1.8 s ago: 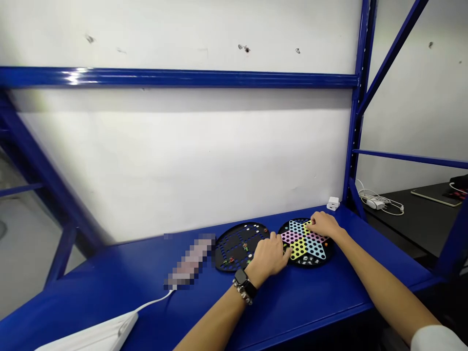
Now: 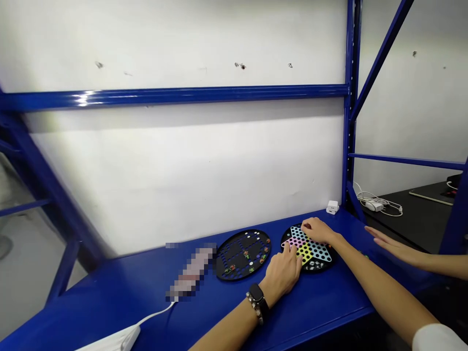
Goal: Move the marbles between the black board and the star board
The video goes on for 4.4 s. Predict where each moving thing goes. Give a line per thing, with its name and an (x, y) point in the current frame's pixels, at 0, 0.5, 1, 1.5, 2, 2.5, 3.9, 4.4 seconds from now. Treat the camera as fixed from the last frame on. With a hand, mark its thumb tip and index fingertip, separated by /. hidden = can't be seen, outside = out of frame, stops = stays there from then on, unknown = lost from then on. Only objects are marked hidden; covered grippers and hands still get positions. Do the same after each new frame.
multicolored star board on a round black base: (309, 248) (309, 247) (309, 247) (310, 247) (308, 245) (308, 245) (304, 254) (299, 246)
green glass marble: hidden (349, 253) (340, 260) hidden hidden hidden hidden hidden
green glass marble: hidden (356, 267) (350, 265) (345, 263) hidden hidden hidden hidden
yellow-green glass marble: hidden hidden hidden hidden (270, 262) (265, 272) hidden hidden
left hand: (300, 259)/(298, 259) (297, 262)/(301, 259) (301, 254)/(297, 262) (297, 250)/(293, 255) (256, 247)/(252, 253) (267, 264)/(263, 260) (298, 286)/(295, 265) (287, 269)/(280, 250)
right hand: (304, 228)/(305, 235) (337, 218)/(338, 224) (333, 264)/(334, 257) (338, 260)/(347, 268) (285, 243)/(292, 249) (278, 225)/(280, 228) (308, 231)/(313, 237) (308, 225)/(312, 230)

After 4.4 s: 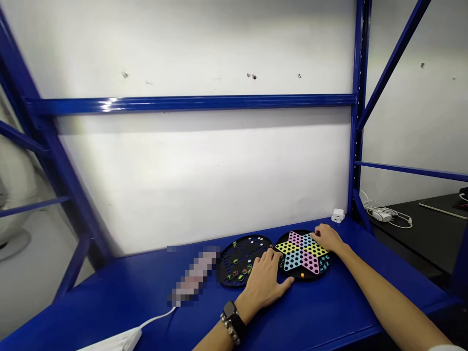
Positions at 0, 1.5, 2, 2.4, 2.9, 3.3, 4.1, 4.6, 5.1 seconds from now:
left hand: (290, 277)/(284, 257) (283, 254)/(280, 263) (281, 249)/(276, 261) (284, 251)/(278, 261) (280, 245)/(275, 257) (261, 242)/(252, 256) (242, 230)/(240, 244) (256, 237)/(251, 248) (288, 256)/(279, 254)
right hand: (312, 232)/(316, 238) (313, 234)/(320, 244) (313, 234)/(321, 246) (312, 233)/(321, 245) (315, 227)/(323, 241) (313, 222)/(320, 237) (271, 243)/(273, 243) (315, 237)/(322, 243) (310, 237)/(324, 249)

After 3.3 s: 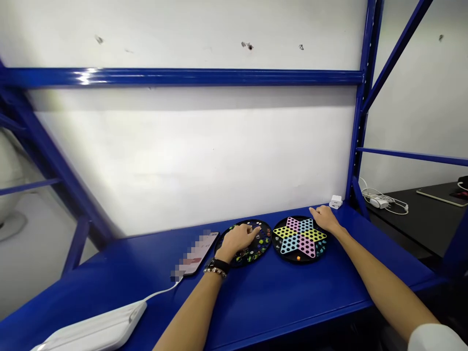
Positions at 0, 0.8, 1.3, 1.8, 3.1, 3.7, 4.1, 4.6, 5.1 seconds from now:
left hand: (259, 226)/(250, 240) (240, 215)/(237, 228) (253, 221)/(249, 232) (285, 240)/(276, 238) (239, 228)/(238, 232) (237, 217)/(241, 222) (280, 248)/(278, 248) (282, 246)/(277, 249) (261, 235)/(260, 235)
right hand: (310, 209)/(317, 222) (268, 228)/(270, 227) (312, 223)/(318, 228) (307, 222)/(320, 233) (306, 219)/(322, 228) (323, 198)/(323, 216) (265, 209)/(275, 224) (258, 225)/(264, 226) (310, 228)/(324, 234)

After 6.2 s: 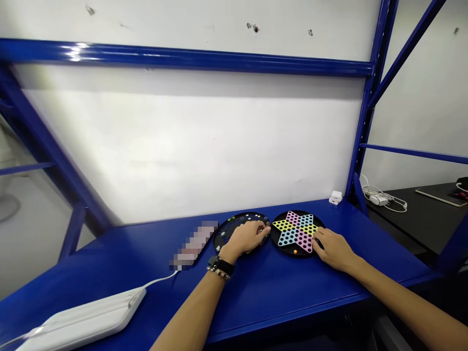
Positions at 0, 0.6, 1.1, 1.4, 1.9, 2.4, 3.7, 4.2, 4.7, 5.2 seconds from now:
multicolored star board on a round black base: (298, 233) (299, 235) (298, 236) (299, 236) (299, 236) (300, 236) (299, 233) (299, 234) (301, 239) (303, 241)
left hand: (270, 227)/(264, 235) (258, 205)/(244, 220) (251, 206)/(239, 225) (246, 203)/(237, 223) (251, 204)/(242, 226) (301, 260)/(299, 255) (280, 242)/(279, 245) (251, 226)/(252, 228) (276, 233)/(273, 234) (281, 232)/(277, 228)
right hand: (314, 239)/(315, 245) (311, 243)/(319, 251) (311, 240)/(322, 250) (290, 217)/(298, 231) (265, 224)/(263, 221) (301, 224)/(302, 219) (304, 224)/(310, 222) (301, 227)/(312, 225) (303, 239)/(313, 246) (299, 246)/(311, 251)

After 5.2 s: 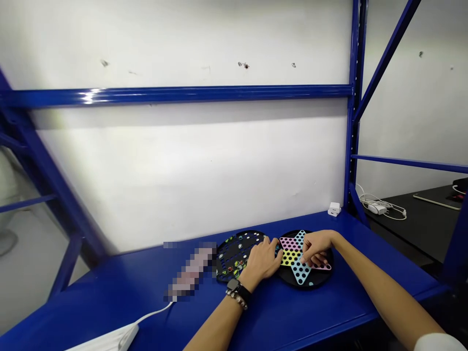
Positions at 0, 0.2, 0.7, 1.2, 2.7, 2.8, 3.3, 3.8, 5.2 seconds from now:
left hand: (281, 250)/(277, 245) (282, 249)/(279, 249) (283, 248)/(276, 260) (262, 233)/(261, 245) (254, 244)/(254, 242) (261, 241)/(261, 235) (289, 264)/(287, 245) (277, 249)/(281, 241) (267, 250)/(270, 250)
right hand: (300, 264)/(313, 268) (300, 264)/(313, 268) (300, 266)/(315, 269) (299, 264)/(314, 268) (298, 233)/(300, 230) (301, 233)/(302, 223) (297, 240)/(303, 228) stops

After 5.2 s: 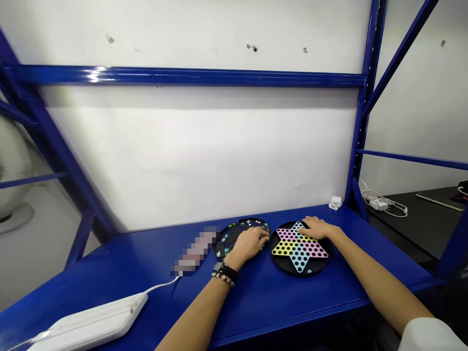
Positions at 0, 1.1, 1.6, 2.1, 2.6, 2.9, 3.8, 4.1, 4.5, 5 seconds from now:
left hand: (267, 237)/(270, 238) (261, 231)/(266, 224) (260, 236)/(268, 226) (264, 228)/(265, 229) (264, 226)/(263, 231) (249, 228)/(249, 232) unknown

